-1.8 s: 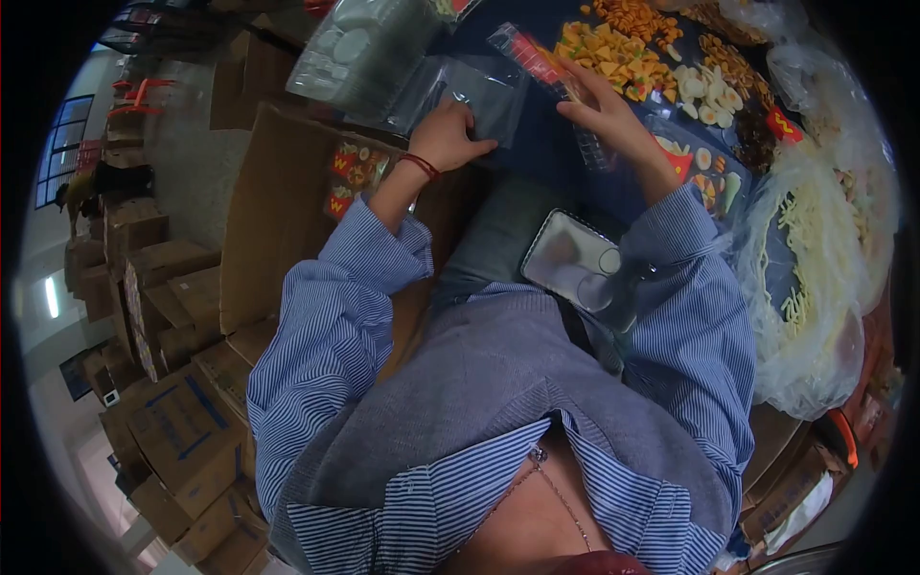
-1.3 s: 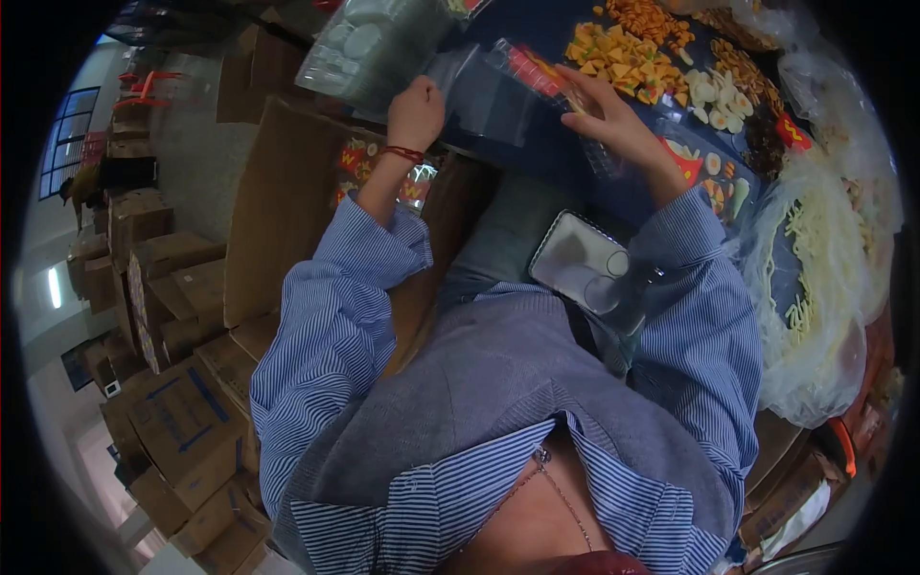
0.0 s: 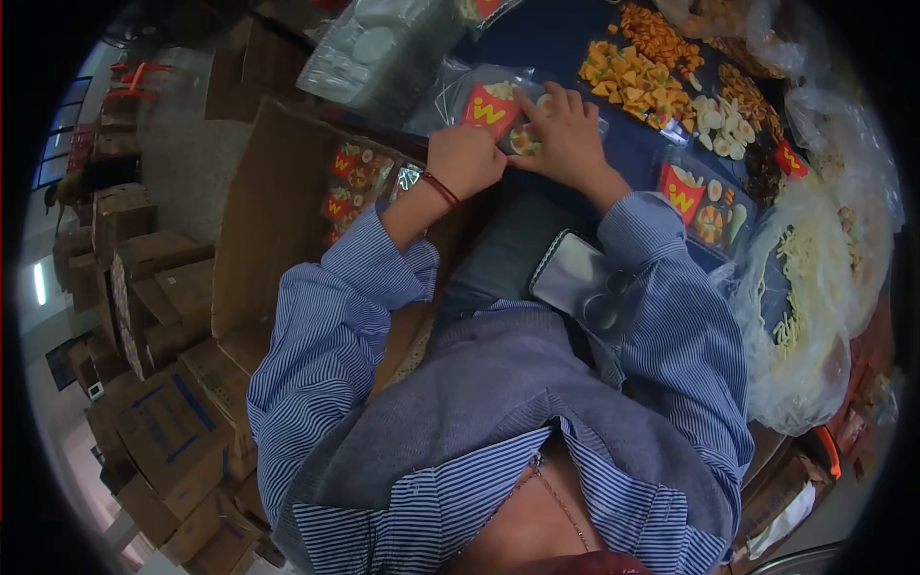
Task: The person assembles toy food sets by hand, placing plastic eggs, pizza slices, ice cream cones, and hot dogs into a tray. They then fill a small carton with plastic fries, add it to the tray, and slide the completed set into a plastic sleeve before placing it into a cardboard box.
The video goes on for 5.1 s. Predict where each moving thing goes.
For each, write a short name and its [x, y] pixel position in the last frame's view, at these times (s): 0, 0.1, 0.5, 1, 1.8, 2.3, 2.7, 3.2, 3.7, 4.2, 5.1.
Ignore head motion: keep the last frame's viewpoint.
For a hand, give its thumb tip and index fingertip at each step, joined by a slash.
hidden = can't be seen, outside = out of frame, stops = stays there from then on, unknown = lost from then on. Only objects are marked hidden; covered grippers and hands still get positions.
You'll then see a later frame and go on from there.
toy food tray with pink ice cream cone: [520, 121] [523, 119] [530, 120] [520, 107] [531, 121] [532, 128] [549, 140] [545, 135] [537, 135] [539, 141] outside
clear plastic sleeve: [467, 103] [472, 101] [499, 110] [511, 104] [531, 124] [532, 131] [550, 148] [545, 135] [537, 137] [539, 141] outside
left hand: [498, 151]/[486, 142] [504, 140]/[484, 133] [530, 89]/[500, 77] [599, 124]/[589, 127] [500, 195]/[517, 210] [493, 199]/[513, 205] [502, 219]/[501, 204] [520, 219]/[522, 213] [506, 206]/[504, 201] [501, 187]/[500, 197] outside
right hand: [514, 155]/[518, 96] [522, 147]/[532, 91] [572, 149]/[592, 127] [576, 144]/[599, 110] [530, 215]/[526, 199] [516, 221]/[522, 212] [676, 440]/[679, 435] [583, 206]/[581, 189] [583, 210]/[583, 192] [592, 187]/[593, 182] [581, 32]/[590, 14]

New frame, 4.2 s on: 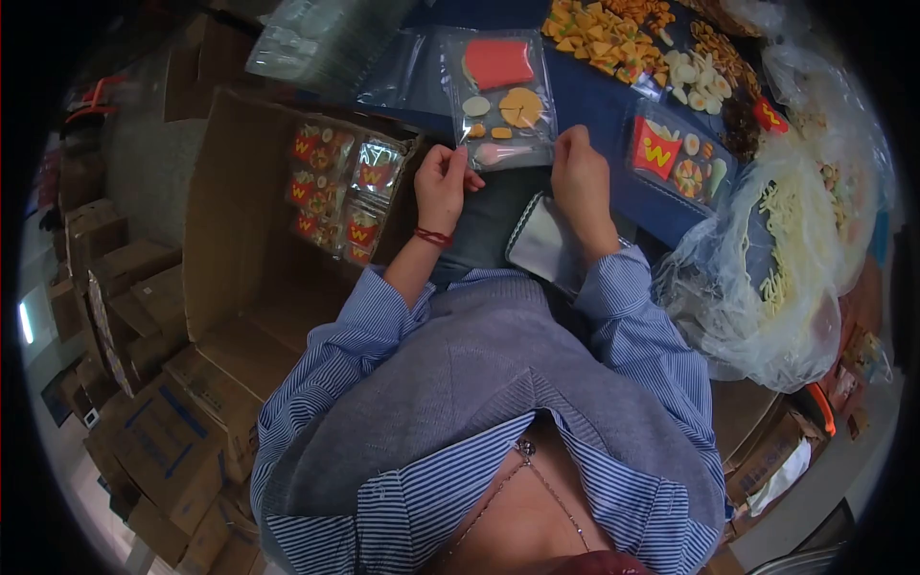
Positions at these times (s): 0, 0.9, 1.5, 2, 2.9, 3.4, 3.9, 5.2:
toy food tray with pink ice cream cone: [502, 98] outside outside outside stops
toy food tray with green ice cream cone: [680, 160] [680, 160] [680, 160] [680, 160] [612, 151] [601, 143] [580, 138] [529, 139]
clear plastic sleeve: [502, 98] outside outside outside stops
clear plastic sleeve: [404, 70] [404, 70] [404, 70] [447, 69] [423, 71] [425, 71] [428, 73] [437, 73]
left hand: [465, 150]/[463, 160] outside outside [506, 95]/[484, 81] [485, 80]/[479, 85] [468, 90]/[463, 85] [445, 95]/[429, 92] [461, 101]/[429, 95]
right hand: [561, 143]/[562, 138] outside outside outside [605, 194]/[599, 135] [595, 184]/[584, 124] [587, 178]/[563, 116] [555, 166]/[509, 109]

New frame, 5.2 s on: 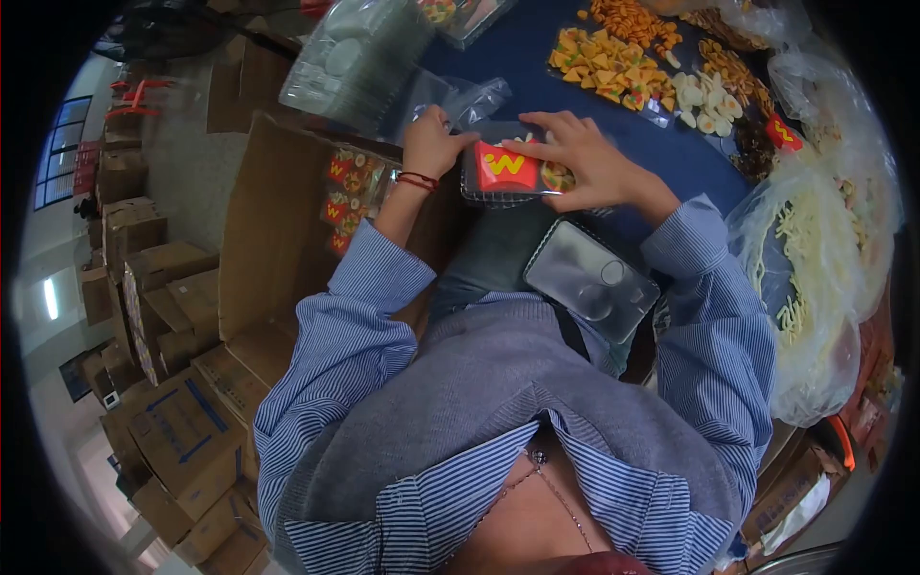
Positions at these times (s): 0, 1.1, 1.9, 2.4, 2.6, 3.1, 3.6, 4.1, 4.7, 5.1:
toy food tray with green ice cream cone: [535, 170] [514, 150] [512, 128] [515, 138] [507, 146] [488, 145] [534, 133] [529, 109] [484, 107] [489, 115]
clear plastic sleeve: [457, 105] [426, 94] [434, 112] [450, 111] [447, 117] [469, 128] [529, 123] [531, 108] [493, 111] [495, 117]
left hand: [474, 134]/[445, 129] [437, 134]/[425, 106] [460, 165]/[472, 128] [508, 103]/[486, 92] [503, 106]/[488, 104] [505, 105]/[494, 106] [606, 137]/[595, 133] [521, 190]/[519, 190] [489, 193]/[492, 203] [474, 193]/[480, 205]
right hand: [556, 196]/[509, 142] [534, 183]/[487, 137] [515, 167]/[487, 114] [567, 149]/[596, 121] [553, 150]/[572, 124] [552, 153]/[545, 127] [604, 141]/[613, 119] [539, 164]/[542, 118] [499, 169]/[483, 146] [483, 212]/[478, 203]

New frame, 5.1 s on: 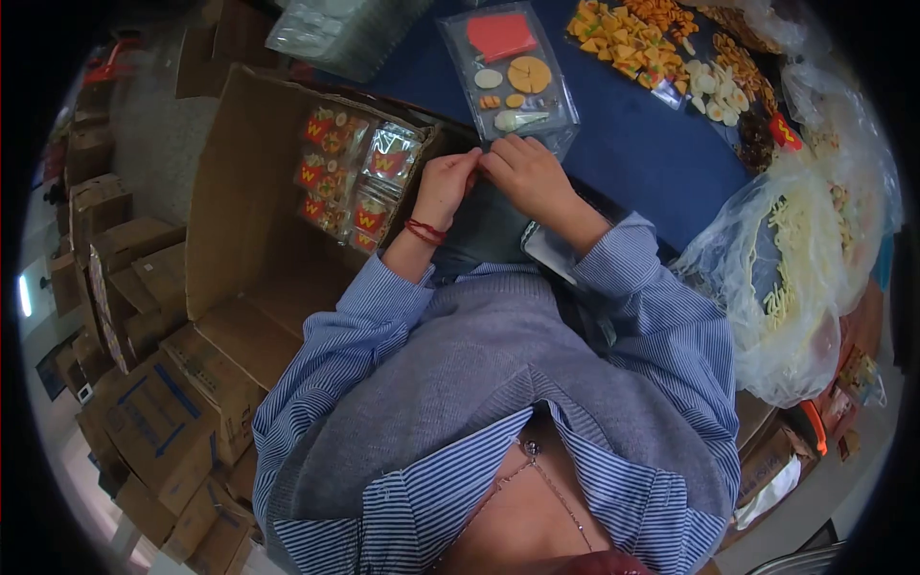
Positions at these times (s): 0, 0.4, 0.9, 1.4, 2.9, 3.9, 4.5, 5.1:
toy food tray with green ice cream cone: [510, 72] [510, 70] [511, 73] [503, 72] [502, 75] [521, 92] [576, 55] [490, 80]
clear plastic sleeve: [510, 76] [510, 73] [511, 76] [504, 75] [502, 77] [521, 92] [576, 55] [490, 80]
left hand: [479, 154]/[485, 168] [478, 147]/[484, 162] [478, 151]/[485, 166] [468, 158]/[476, 173] [488, 158]/[492, 148] [487, 138]/[499, 148] [519, 80]/[526, 74] [467, 91]/[474, 57]
right hand: [491, 175]/[487, 165] [496, 173]/[493, 161] [491, 175]/[496, 165] [482, 169]/[479, 161] [568, 137]/[569, 130] [571, 131]/[565, 100] [630, 128]/[598, 101] [554, 52]/[550, 16]

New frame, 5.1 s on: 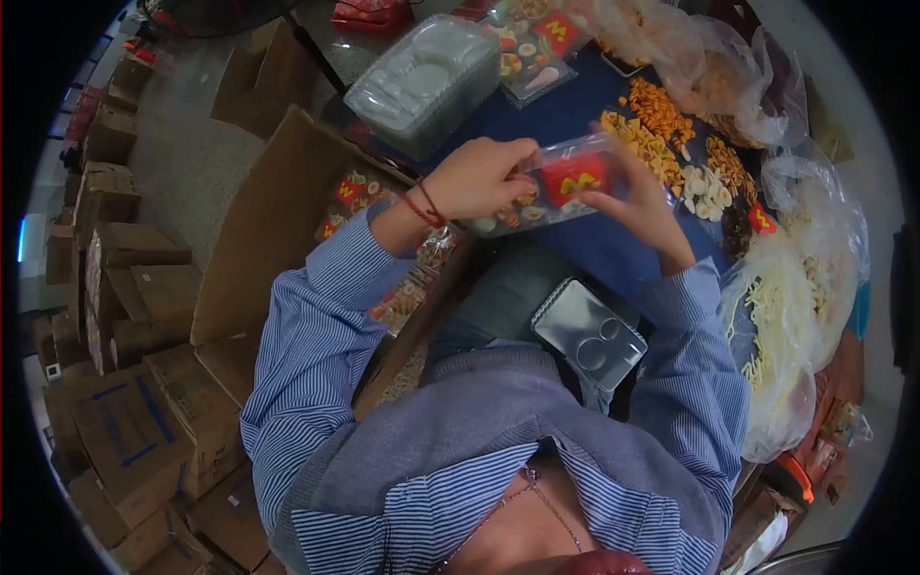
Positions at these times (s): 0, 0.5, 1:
toy food tray with green ice cream cone: [543, 188] [561, 75] [528, 23]
clear plastic sleeve: [543, 188] [561, 75] [528, 23]
left hand: [525, 195]/[532, 166] [531, 110]/[522, 97] [547, 34]/[511, 44]
right hand: [594, 172]/[595, 141] [570, 63]/[568, 64] [548, 43]/[569, 37]

